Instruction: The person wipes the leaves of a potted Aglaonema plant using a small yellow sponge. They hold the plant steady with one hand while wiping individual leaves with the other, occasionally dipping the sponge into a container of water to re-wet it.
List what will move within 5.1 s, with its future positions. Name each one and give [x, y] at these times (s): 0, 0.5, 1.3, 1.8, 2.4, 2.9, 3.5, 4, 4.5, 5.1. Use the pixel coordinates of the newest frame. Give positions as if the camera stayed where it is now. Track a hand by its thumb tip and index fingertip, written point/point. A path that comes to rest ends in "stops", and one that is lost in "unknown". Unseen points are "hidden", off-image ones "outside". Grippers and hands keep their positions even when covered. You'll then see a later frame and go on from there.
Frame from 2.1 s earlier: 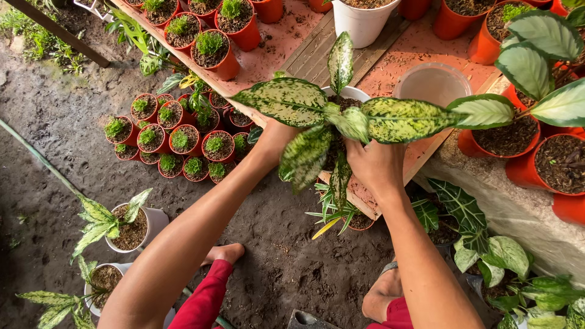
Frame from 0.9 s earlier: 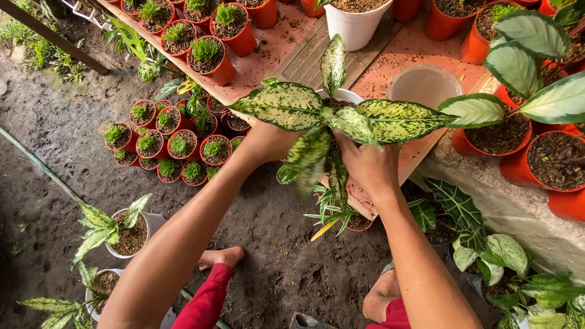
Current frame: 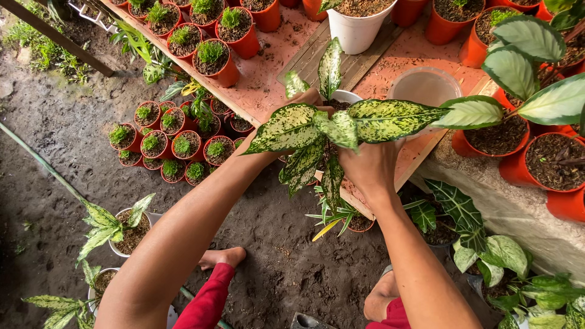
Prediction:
left hand: [324, 119]/[331, 112] [309, 115]/[323, 107] [295, 122]/[300, 114] [280, 131]/[296, 121] [307, 129]/[289, 141] [323, 118]/[322, 113] [308, 121]/[301, 105] [308, 124]/[303, 114] [310, 134]/[312, 119] [269, 133]/[268, 129]
right hand: [346, 138]/[345, 127] [336, 135]/[346, 125] [334, 134]/[350, 123] [333, 128]/[351, 112] [333, 127]/[346, 116] [334, 127]/[347, 116] [335, 128]/[353, 119] [342, 133]/[349, 127] [337, 131]/[346, 119] [356, 133]/[359, 139]

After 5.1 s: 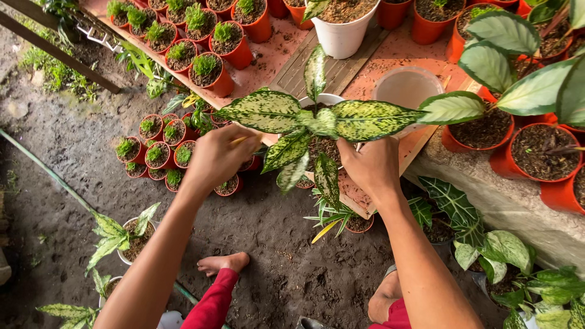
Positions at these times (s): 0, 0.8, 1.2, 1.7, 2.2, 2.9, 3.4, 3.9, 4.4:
speckled Aglaonema plant in white pot: [324, 132] [328, 131] [328, 126] [325, 131] [325, 134] [328, 134] [331, 128] [332, 123] [342, 141]
small yellow sponge: [239, 141] hidden hidden [246, 136] hidden hidden [226, 89] [359, 83] [434, 80]
left hand: [258, 141]/[258, 137] [311, 140]/[312, 131] [305, 160]/[315, 148] [253, 139]/[255, 132] [295, 136]/[298, 123] [292, 137]/[294, 128] [239, 109]/[236, 90] [407, 92]/[417, 93] [427, 73]/[431, 67]
right hand: [342, 136]/[346, 141] [343, 140]/[346, 137] [339, 140]/[355, 161] [326, 139]/[337, 136] [322, 137]/[334, 125] [330, 135]/[342, 128] [339, 151]/[346, 159] [342, 148]/[351, 160] [344, 150]/[347, 158]

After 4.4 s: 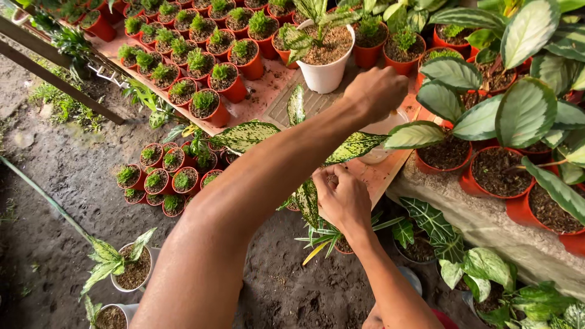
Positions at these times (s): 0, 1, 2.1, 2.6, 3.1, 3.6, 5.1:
small yellow sponge: [394, 111] hidden [256, 191] [287, 165] [285, 164] [280, 200] [285, 190]
left hand: [388, 106]/[391, 101] [397, 85]/[403, 81] [250, 190]/[256, 174] [279, 166]/[280, 158] [271, 181]/[284, 165] [264, 215]/[275, 206] [268, 207]/[282, 190]
right hand: [316, 172]/[321, 180] [319, 173]/[323, 185] [284, 160]/[274, 164] [278, 175]/[277, 169] [296, 176]/[288, 176] [285, 173]/[282, 178] [305, 183]/[286, 177]

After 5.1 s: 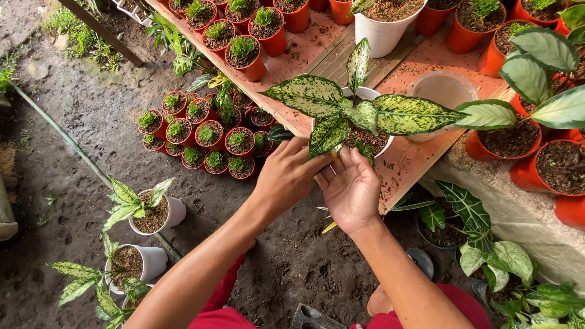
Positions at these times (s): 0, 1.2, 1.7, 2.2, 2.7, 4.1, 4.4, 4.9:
small yellow sponge: [333, 155] hidden [374, 175] hidden hidden [388, 102] [422, 119] [390, 134]
left hand: [311, 171]/[330, 154] [348, 169]/[359, 144] [356, 199]/[371, 180] [357, 196]/[377, 181] [334, 159]/[347, 138] [378, 125]/[387, 104] [406, 142]/[421, 122] [379, 146]/[392, 125]
right hand: [357, 149]/[335, 141] [365, 169]/[359, 155] [393, 160]/[364, 153] [394, 158]/[367, 153] [373, 169]/[367, 150] [418, 120]/[393, 114] [439, 123]/[401, 134] [449, 121]/[409, 103]

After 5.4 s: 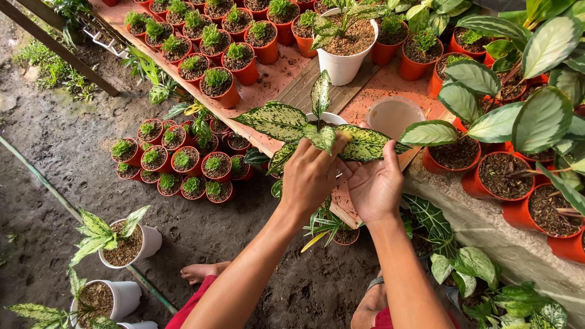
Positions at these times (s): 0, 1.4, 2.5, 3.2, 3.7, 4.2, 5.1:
speckled Aglaonema plant in white pot: [320, 142] [320, 142] [320, 142] [320, 142] [320, 142] [320, 142] [326, 152]
small yellow sponge: [344, 136] [400, 140] [421, 173] [286, 270] [290, 284] [294, 256] [349, 201]
left hand: [332, 156]/[342, 137] [388, 165]/[397, 145] [394, 185]/[408, 171] [281, 271]/[285, 261] [288, 284]/[290, 272] [289, 266]/[289, 253] [311, 180]/[312, 186]
right hand: [396, 140]/[363, 126] [434, 153]/[376, 128] [462, 157]/[406, 119] [356, 195]/[342, 197] [387, 227]/[385, 225] [315, 247]/[300, 260] [351, 180]/[345, 189]

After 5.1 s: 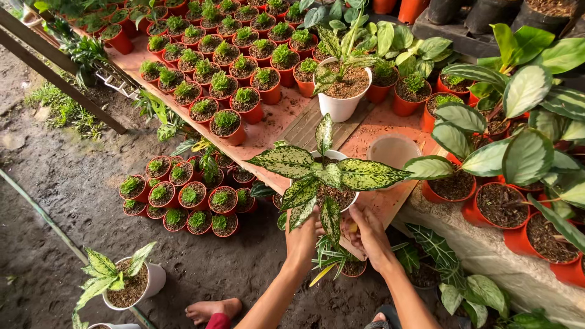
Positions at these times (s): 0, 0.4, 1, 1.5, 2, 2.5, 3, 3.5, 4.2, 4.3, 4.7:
speckled Aglaonema plant in white pot: [329, 183] [305, 160] [287, 100] [283, 95] [286, 94] [283, 86] [284, 91] stops
small yellow sponge: [353, 228] [336, 214] [327, 203] [330, 205] [327, 208] [324, 209] [328, 208] [307, 218] [277, 232] [249, 234] [204, 243]
left hand: [315, 208]/[316, 213] [285, 182]/[289, 187] [274, 117]/[280, 123] [272, 113]/[279, 121] [273, 110]/[279, 117] [273, 105]/[276, 111] [272, 115]/[269, 115] [308, 201]/[310, 199] [252, 254]/[255, 252] [215, 271]/[222, 268] unknown
right hand: [353, 208]/[348, 216] [332, 202]/[333, 185] [327, 188]/[322, 178] [329, 188]/[322, 180] [328, 192]/[319, 183] [327, 192]/[319, 189] [329, 191]/[322, 189] [314, 202]/[306, 204] [265, 225]/[264, 226] [234, 237]/[237, 238] [186, 246]/[194, 245]

